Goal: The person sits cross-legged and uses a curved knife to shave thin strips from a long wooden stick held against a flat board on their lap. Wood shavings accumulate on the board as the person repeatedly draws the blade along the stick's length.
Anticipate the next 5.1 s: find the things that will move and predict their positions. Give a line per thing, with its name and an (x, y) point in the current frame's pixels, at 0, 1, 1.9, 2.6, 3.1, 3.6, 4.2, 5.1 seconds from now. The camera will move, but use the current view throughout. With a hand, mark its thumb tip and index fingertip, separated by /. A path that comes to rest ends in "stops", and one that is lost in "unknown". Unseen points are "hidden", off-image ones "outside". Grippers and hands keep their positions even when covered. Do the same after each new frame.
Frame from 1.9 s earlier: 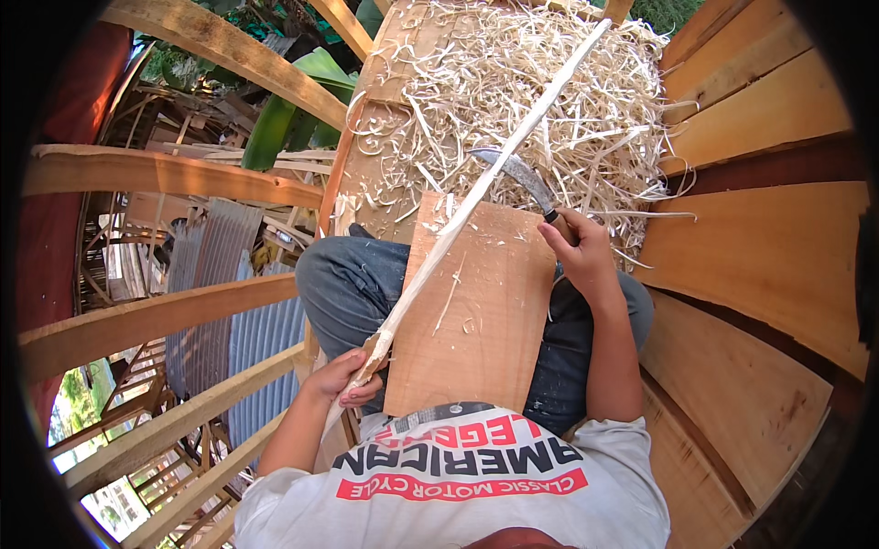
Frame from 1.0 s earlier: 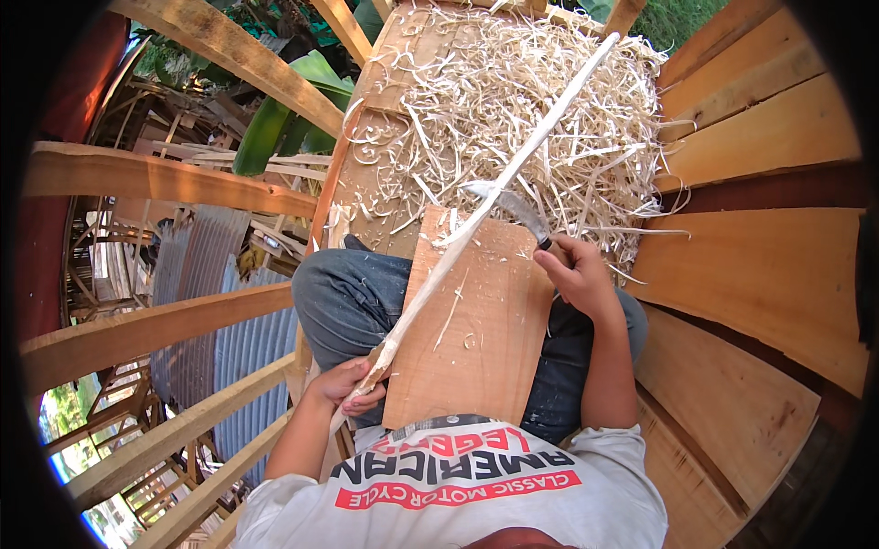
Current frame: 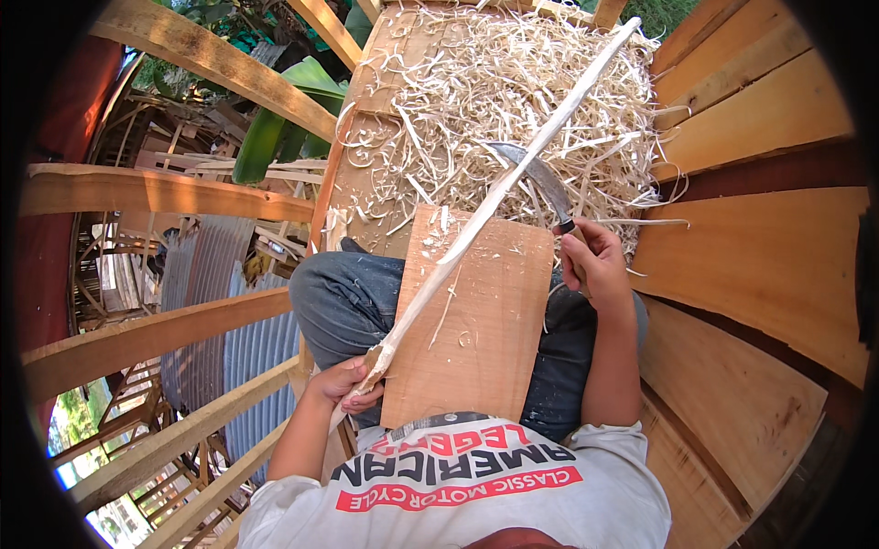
long pale wooden stick: (479, 218) (479, 219) (476, 214) (467, 206) (472, 213) (464, 231) (461, 237) (472, 239)
curved knife: (552, 188) (558, 187) (535, 197) (577, 179) (603, 175) (501, 235) (547, 172) (557, 163)
right hand: (564, 234)/(556, 233) (563, 231)/(549, 237) (563, 224)/(549, 234) (583, 215)/(567, 225) (597, 215)/(582, 220) (508, 251)/(541, 265) (548, 187)/(582, 214) (557, 179)/(588, 210)

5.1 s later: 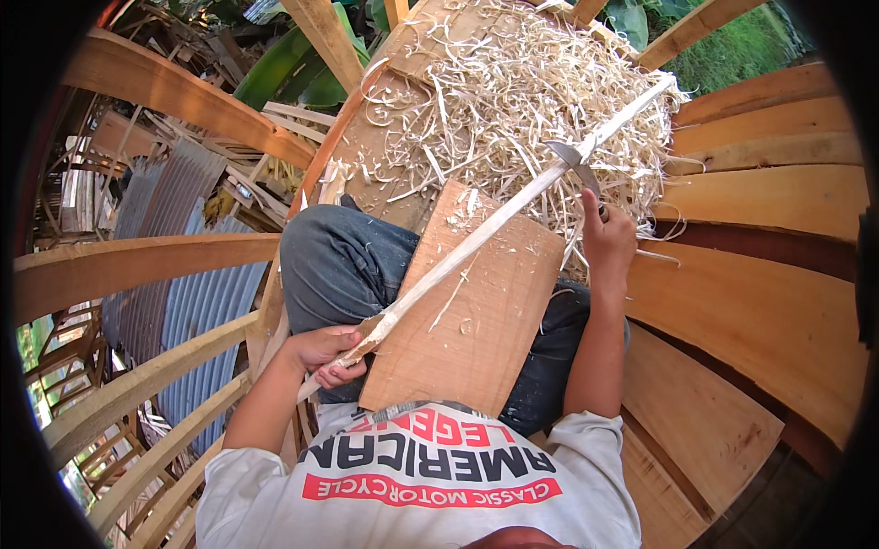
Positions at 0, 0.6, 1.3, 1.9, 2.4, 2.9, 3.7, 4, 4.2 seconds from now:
long pale wooden stick: (489, 226) (494, 239) (460, 224) (416, 207) (462, 218) (458, 244) (437, 239) (453, 246) (447, 245)
curved knife: (585, 177) (563, 220) (543, 182) (526, 95) (654, 161) (490, 245) (544, 156) (609, 178) (521, 224)
left hand: (357, 328)/(378, 349) (355, 338)/(382, 349) (354, 330)/(374, 351) (345, 309)/(359, 340) (355, 340)/(379, 353) (351, 357)/(360, 356) (355, 353)/(365, 354) (359, 356)/(364, 356) (357, 357)/(358, 359)
right hand: (583, 192)/(598, 228) (559, 235)/(578, 263) (539, 202)/(576, 229) (529, 107)/(575, 140) (649, 183)/(644, 227) (497, 260)/(531, 280) (554, 169)/(586, 200) (610, 197)/(626, 233) (527, 242)/(563, 270)

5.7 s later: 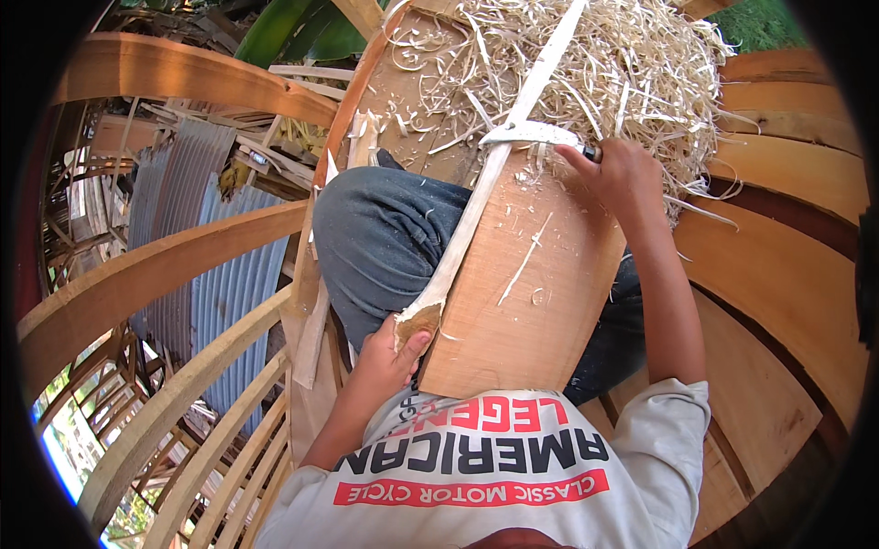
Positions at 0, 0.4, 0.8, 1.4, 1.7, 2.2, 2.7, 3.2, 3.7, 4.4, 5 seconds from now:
long pale wooden stick: (478, 199) (480, 186) (495, 192) (483, 180) (484, 174) (488, 165) (512, 157) (618, 232) (639, 223) (590, 161) (611, 198)
curved knife: (552, 136) (577, 72) (625, 117) (530, 115) (512, 120) (652, 69) (656, 111) (719, 160) (756, 181) (615, 153) (670, 125)
left hand: (426, 333)/(419, 326) (430, 333)/(424, 326) (426, 334)/(419, 335) (423, 333)/(417, 334) (420, 331)/(413, 332) (421, 330)/(414, 331) (413, 337)/(398, 336) (530, 311)/(516, 285) (507, 324)/(482, 289) (534, 292)/(509, 282) (540, 335)/(516, 325)
right hand: (558, 150)/(611, 177) (586, 88)/(632, 118) (628, 133)/(652, 175) (534, 128)/(588, 159) (525, 117)/(579, 145) (649, 84)/(662, 131) (653, 140)/(646, 168) (711, 169)/(686, 178) (707, 177)/(708, 193) (618, 180)/(634, 197) (671, 153)/(655, 171)

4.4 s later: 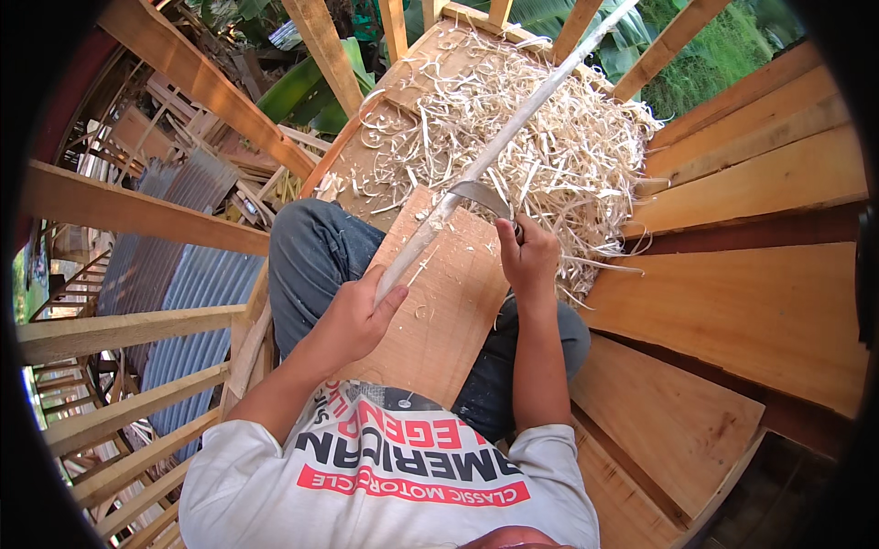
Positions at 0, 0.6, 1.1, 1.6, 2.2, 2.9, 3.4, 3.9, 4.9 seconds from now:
long pale wooden stick: (455, 196) (471, 223) (479, 203) (498, 235) (477, 215) (467, 228) (444, 238) (443, 267) (429, 277)
curved knife: (494, 202) (551, 179) (488, 231) (541, 214) (517, 201) (571, 195) (491, 221) (459, 275) (469, 268)
left hand: (404, 288)/(393, 287) (405, 322)/(394, 322) (413, 315)/(402, 327) (421, 350)/(418, 352) (400, 321)/(391, 329) (382, 333)/(375, 325) (346, 346)/(340, 364) (350, 367)/(350, 381) (342, 372)/(345, 381)
right hand: (493, 220)/(516, 239) (546, 199)/(545, 223) (509, 226)/(516, 239) (549, 225)/(547, 235) (525, 217)/(527, 227) (556, 214)/(554, 237) (500, 239)/(511, 254) (464, 288)/(500, 316) (468, 281)/(507, 309)

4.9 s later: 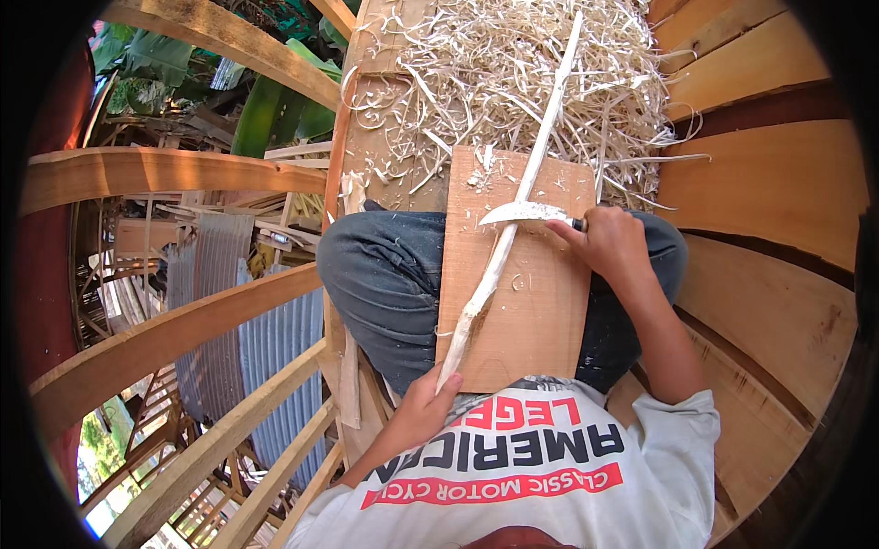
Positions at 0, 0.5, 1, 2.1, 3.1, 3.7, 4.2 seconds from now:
long pale wooden stick: (505, 239) (499, 233) (501, 239) (480, 238) (480, 251) (485, 260) (488, 264)
curved knife: (543, 213) (549, 171) (604, 160) (616, 154) (519, 213) (494, 253) (497, 257)
left hand: (458, 375)/(462, 380) (457, 367)/(464, 370) (455, 374)/(463, 383) (432, 373)/(436, 387) (417, 370)/(431, 401) stops
right hand: (550, 228)/(597, 242) (554, 183)/(603, 199) (614, 176)/(646, 210) (622, 173)/(645, 210) (539, 245)/(563, 250) (527, 244)/(553, 245) (522, 269)/(546, 261)

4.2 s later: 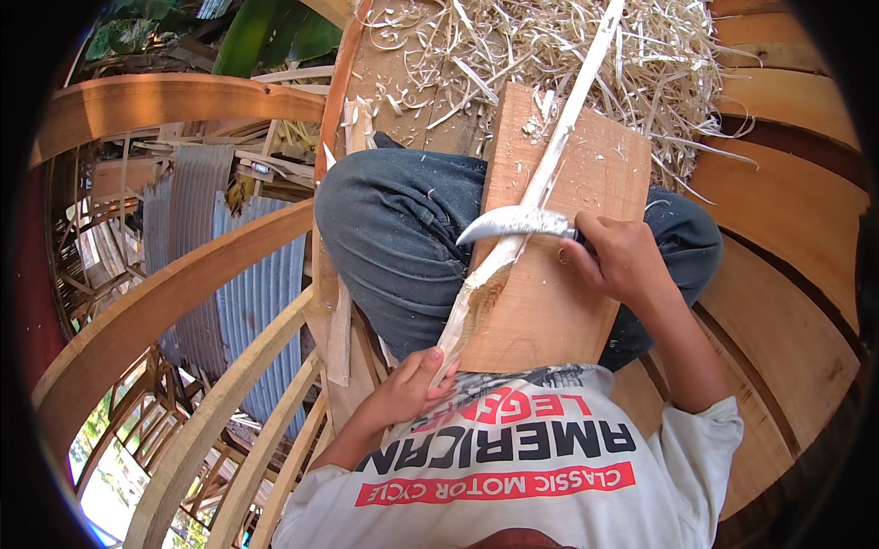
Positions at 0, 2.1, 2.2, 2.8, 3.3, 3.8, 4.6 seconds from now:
long pale wooden stick: (522, 226) (509, 232) (508, 233) (508, 230) (524, 236) (529, 247) (528, 244)
curved knife: (538, 222) (573, 178) (574, 176) (583, 156) (706, 103) (580, 235) (581, 215)
left hand: (437, 346)/(448, 382) (451, 368)/(438, 367) (451, 367)/(437, 367) (451, 368)/(439, 367) (456, 376)/(440, 373) (468, 374)/(446, 363) (462, 371)/(448, 359)
right hand: (567, 241)/(592, 236) (597, 203)/(625, 214) (597, 202)/(626, 213) (604, 178)/(634, 190) (700, 137)/(705, 161) (597, 260)/(631, 275) (593, 242)/(630, 256)

